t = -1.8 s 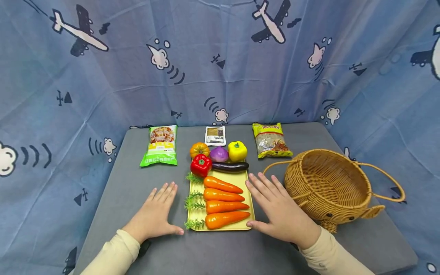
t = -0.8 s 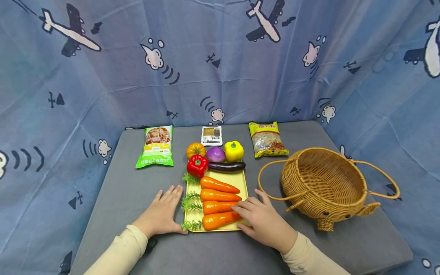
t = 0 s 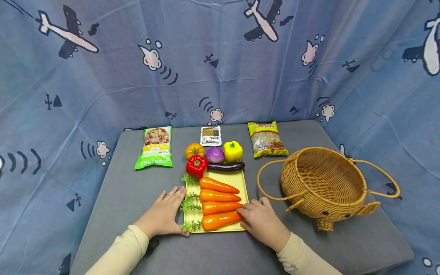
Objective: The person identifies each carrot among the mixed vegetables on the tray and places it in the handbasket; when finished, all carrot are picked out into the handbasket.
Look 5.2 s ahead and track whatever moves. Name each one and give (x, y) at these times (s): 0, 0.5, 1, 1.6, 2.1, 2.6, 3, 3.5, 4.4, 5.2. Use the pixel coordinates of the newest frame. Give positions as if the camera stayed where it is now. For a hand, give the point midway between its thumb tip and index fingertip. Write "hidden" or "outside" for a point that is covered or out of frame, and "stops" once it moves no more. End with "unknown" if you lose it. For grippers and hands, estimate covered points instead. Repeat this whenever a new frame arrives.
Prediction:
orange carrot with green leaves: (221, 220) (222, 221) (223, 220) (238, 202) (281, 176) (323, 168) (338, 177) (329, 181) (324, 189) (315, 190)
right hand: (246, 217) (247, 217) (250, 217) (268, 202) (312, 185) (354, 183) (366, 194) (360, 198) (350, 193) (333, 178)

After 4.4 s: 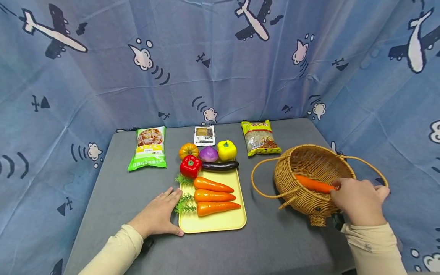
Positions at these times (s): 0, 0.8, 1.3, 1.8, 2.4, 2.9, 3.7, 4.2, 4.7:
orange carrot with green leaves: (316, 186) (307, 187) stops
right hand: (341, 189) (324, 175) (296, 177) (265, 186) (242, 201) (238, 205) (236, 208) (235, 214) (236, 214)

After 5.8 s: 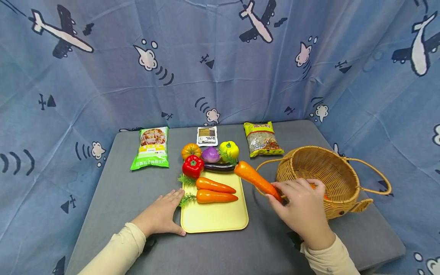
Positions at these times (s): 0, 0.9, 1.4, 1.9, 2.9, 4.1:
orange carrot with green leaves: (256, 180) (316, 169) (333, 180) (325, 186) (323, 192) hidden
right hand: (278, 190) (337, 182) (354, 194) (344, 194) (339, 193) (311, 180)

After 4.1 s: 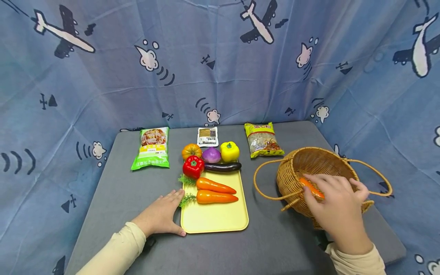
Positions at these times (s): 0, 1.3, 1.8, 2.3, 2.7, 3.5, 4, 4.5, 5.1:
orange carrot with green leaves: (215, 197) (215, 197) (215, 197) (214, 198) (215, 199) (215, 206) (218, 209) (228, 201) (260, 177)
right hand: (312, 181) (241, 204) (231, 206) (228, 206) (229, 204) (234, 210) (237, 216) (247, 209) (277, 188)

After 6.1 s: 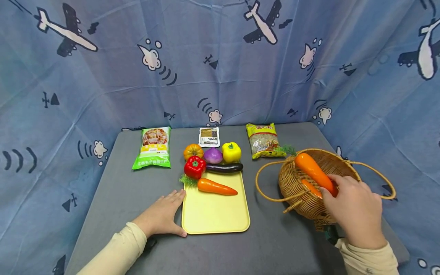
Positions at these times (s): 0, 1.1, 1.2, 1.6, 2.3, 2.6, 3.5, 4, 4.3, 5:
orange carrot with green leaves: (316, 172) (326, 183) (324, 184) stops
right hand: (333, 184) (349, 201) (348, 202) (343, 197) (335, 178) (314, 176) (250, 194) (238, 198) stops

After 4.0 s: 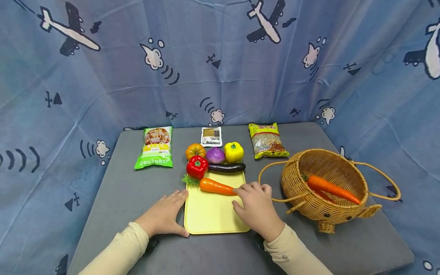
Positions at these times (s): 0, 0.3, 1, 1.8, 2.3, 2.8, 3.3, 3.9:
orange carrot with green leaves: (217, 187) (217, 187) (217, 191) (215, 197) (218, 199) (242, 184) (298, 172) (341, 181)
right hand: (241, 198) (237, 195) (239, 197) (234, 208) (240, 210) (264, 195) (320, 185) (362, 198)

